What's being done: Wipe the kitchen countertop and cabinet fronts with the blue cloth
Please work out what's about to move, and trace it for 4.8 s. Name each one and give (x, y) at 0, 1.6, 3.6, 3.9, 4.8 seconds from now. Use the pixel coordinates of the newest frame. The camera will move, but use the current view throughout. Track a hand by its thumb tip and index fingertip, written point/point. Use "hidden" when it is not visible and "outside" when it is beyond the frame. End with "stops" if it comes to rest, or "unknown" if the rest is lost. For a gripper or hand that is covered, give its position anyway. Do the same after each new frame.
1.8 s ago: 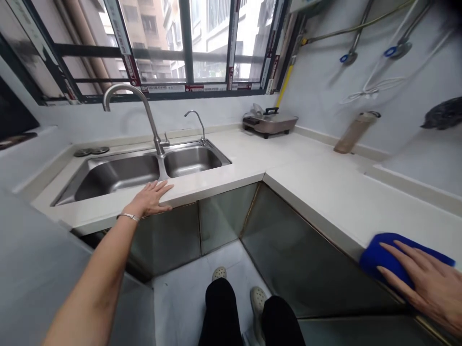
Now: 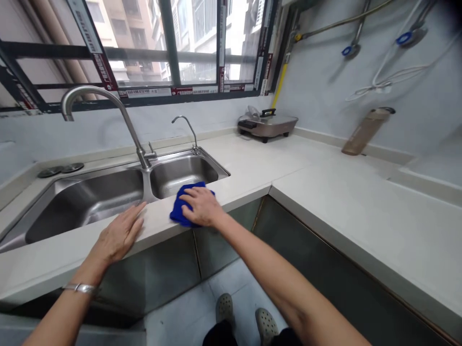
blue cloth: (189, 204) (136, 228) outside (353, 218) (298, 195)
right hand: (183, 208)/(180, 198) (120, 243)/(122, 225) outside (343, 220)/(332, 204) (288, 202)/(286, 185)

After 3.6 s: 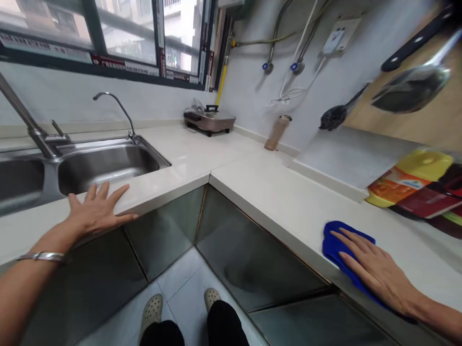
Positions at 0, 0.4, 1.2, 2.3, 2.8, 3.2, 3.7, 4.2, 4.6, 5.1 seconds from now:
blue cloth: (348, 250) (263, 199) (229, 184) (336, 265) (319, 201) (298, 182) (239, 184) (272, 230) (311, 272) (234, 211)
left hand: (127, 213)/(121, 190) (136, 211)/(129, 186) (136, 212)/(127, 187) unknown
right hand: (342, 258)/(331, 233) (257, 201)/(252, 189) (221, 191)/(220, 176) (340, 283)/(324, 252) (313, 195)/(311, 191) (284, 173)/(294, 176) (230, 183)/(232, 174) (276, 257)/(259, 244) (316, 295)/(300, 278) (231, 224)/(224, 210)

